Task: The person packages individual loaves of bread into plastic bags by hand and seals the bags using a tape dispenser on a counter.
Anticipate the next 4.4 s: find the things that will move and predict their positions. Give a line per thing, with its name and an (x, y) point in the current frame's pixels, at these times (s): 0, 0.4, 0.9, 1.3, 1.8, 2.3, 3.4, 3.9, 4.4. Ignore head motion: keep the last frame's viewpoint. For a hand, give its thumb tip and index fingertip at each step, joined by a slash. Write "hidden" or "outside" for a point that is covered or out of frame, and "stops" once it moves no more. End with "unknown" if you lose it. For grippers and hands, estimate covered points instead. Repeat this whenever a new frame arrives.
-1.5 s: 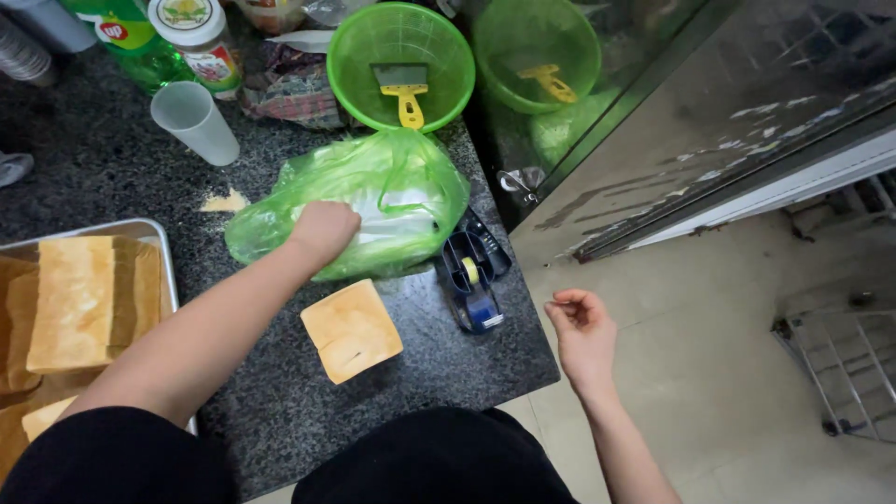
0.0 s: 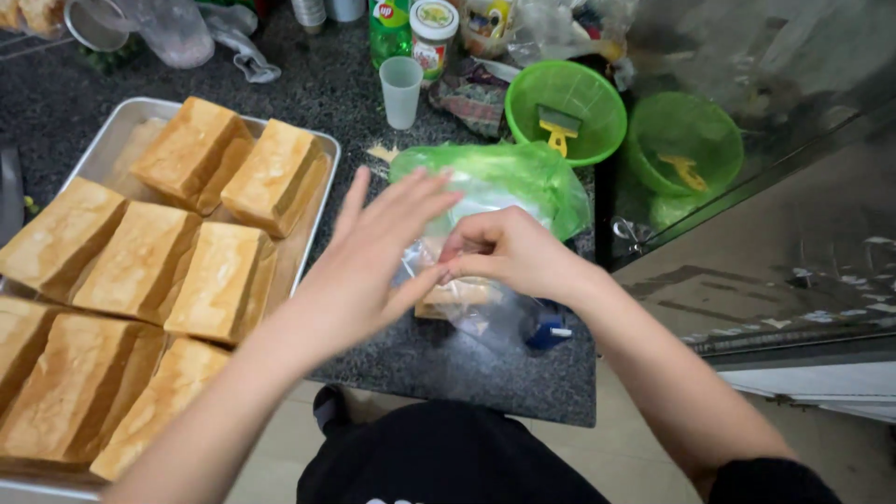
clear plastic bag: (469, 291) (467, 300) (530, 259) (510, 157) (540, 303) (481, 115) (469, 209) (460, 259) (455, 281)
left hand: (432, 260)/(435, 185) (423, 289)/(402, 275) (455, 228)/(459, 234) (391, 88)/(394, 146) (477, 314)/(487, 317) (383, 216)/(402, 206) (399, 302)/(406, 304) (404, 293)/(412, 297) (399, 301)/(397, 305)
right hand: (447, 263)/(446, 259) (480, 273)/(473, 268) (560, 145)/(553, 172) (575, 71)/(551, 96) (595, 124)/(593, 153) (513, 224)/(510, 222) (492, 306)/(489, 293) (484, 284)/(472, 283) (472, 298)/(478, 280)

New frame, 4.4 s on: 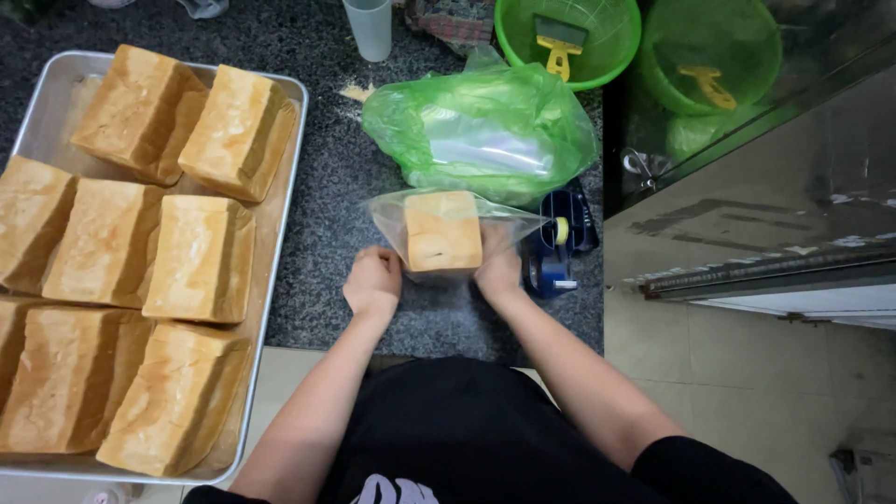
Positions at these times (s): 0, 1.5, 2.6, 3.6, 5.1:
loaf of bread: (442, 234) (450, 277) (433, 288) (403, 262) (415, 286)
clear plastic bag: (451, 228) (447, 258) (438, 288) (429, 239) (427, 272)
left hand: (393, 254)/(391, 259) (427, 364)/(407, 287) (396, 312)/(403, 308) (355, 224)/(344, 250) (390, 345)/(393, 340)
right hand: (470, 245)/(475, 224) (493, 331)/(481, 277) (483, 286)/(477, 287) (502, 235)/(518, 249) (412, 207)/(419, 205)

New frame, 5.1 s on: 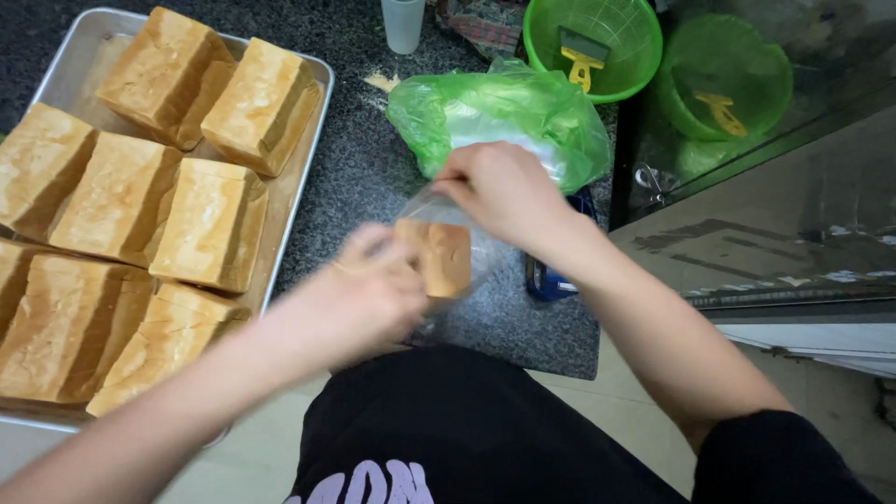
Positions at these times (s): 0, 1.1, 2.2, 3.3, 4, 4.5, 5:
loaf of bread: (437, 260) (441, 226) (442, 226) (438, 226) (450, 231) stops
clear plastic bag: (445, 252) (442, 218) (443, 221) (441, 220) (449, 221) (446, 240) (448, 234)
left hand: (401, 318)/(404, 313) (426, 280)/(364, 202) (411, 215)/(387, 211) (432, 251)/(396, 203) (438, 282)/(462, 243) (435, 279)/(460, 241) (430, 282)/(433, 213)
right hand: (439, 188)/(445, 187) (482, 274)/(504, 212) (460, 231)/(494, 194) (443, 265)/(440, 221) (450, 216)/(452, 144) (436, 203)/(420, 200) (459, 283)/(438, 250)

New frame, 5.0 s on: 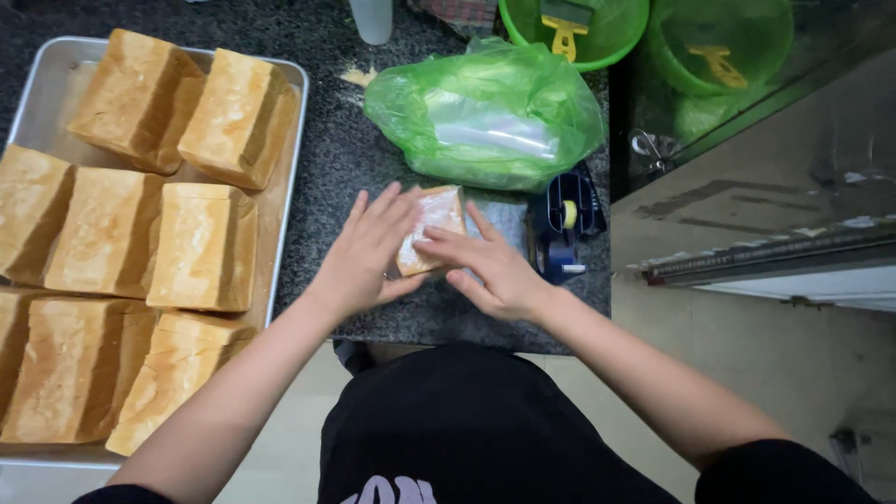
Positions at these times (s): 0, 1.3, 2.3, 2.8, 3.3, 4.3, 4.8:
loaf of bread: (431, 230) (431, 219) (430, 218) (425, 219) (433, 221) (434, 215) (404, 211)
clear plastic bag: (431, 227) (433, 215) (431, 214) (425, 215) (433, 217) (434, 211) (404, 211)
left hand: (421, 277)/(413, 207) (430, 265)/(448, 231) (431, 266)/(447, 231) (423, 268)/(441, 233) (433, 272)/(424, 217) (443, 254)/(439, 221) (390, 223)/(334, 125)
right hand: (450, 276)/(424, 245) (591, 264)/(584, 264) (566, 272)/(556, 268) (510, 252)/(501, 245) (465, 252)/(487, 217) (496, 286)/(487, 292) (486, 277)/(467, 286)

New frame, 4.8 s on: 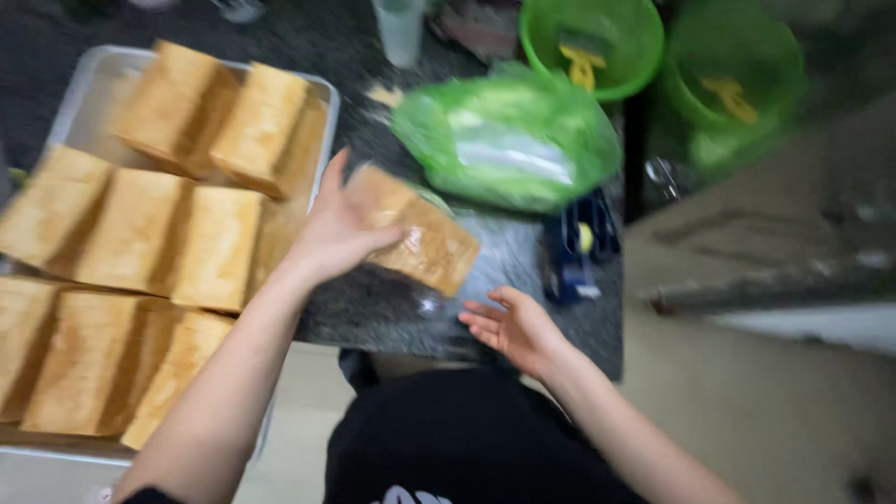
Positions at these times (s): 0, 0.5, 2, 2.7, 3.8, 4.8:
loaf of bread: (413, 231) (194, 187) (89, 110) (85, 100) stops
clear plastic bag: (413, 231) (194, 187) (89, 110) (85, 100) stops
loaf of bread: (171, 106) (171, 106) (164, 124) (324, 172) (425, 230) (425, 230)
left hand: (398, 241)/(351, 149) (120, 231)/(164, 207) (126, 139)/(137, 133) (331, 205)/(314, 150) (458, 160)/(458, 143) (358, 116)/(386, 82)
right hand: (490, 298)/(471, 306) (402, 219)/(386, 226) (168, 63)/(189, 49) (407, 227)/(382, 226) (574, 242)/(561, 227) (575, 125)/(534, 124)

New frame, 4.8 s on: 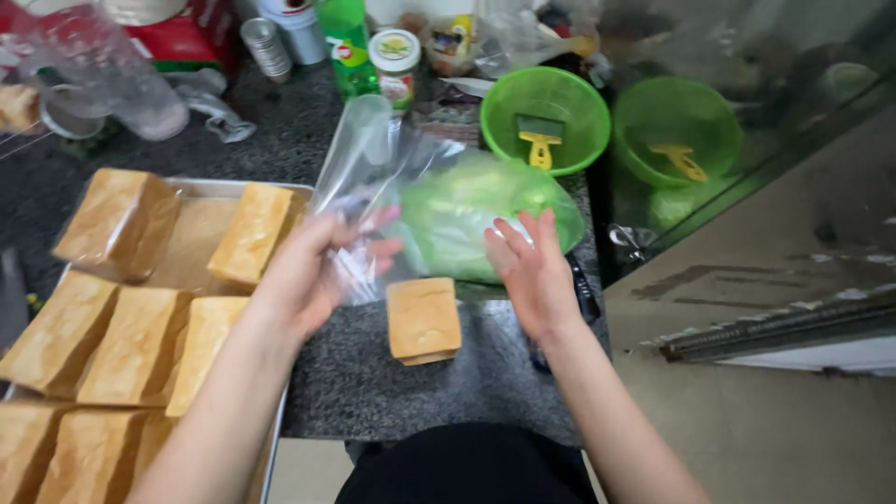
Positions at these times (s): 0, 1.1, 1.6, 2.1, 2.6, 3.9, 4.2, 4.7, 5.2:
clear plastic bag: (385, 203) (353, 308) (326, 287) (353, 163) (430, 188) (444, 172) (453, 194) (455, 239) (438, 273)
left hand: (350, 236)/(376, 201) (296, 362)/(301, 340) (374, 423)/(322, 377) (338, 251)/(306, 233) (322, 255)/(274, 239) (368, 295)/(378, 284) (371, 316)/(380, 314) (392, 335)/(399, 341) (396, 327)/(405, 327)
right hand: (554, 220)/(520, 215) (342, 352)/(376, 330) (421, 333)/(413, 317) (456, 229)/(455, 220) (480, 341)/(483, 336) (492, 290)/(482, 288) (489, 310)/(481, 305) (477, 327)/(475, 316) (470, 325)/(458, 319)

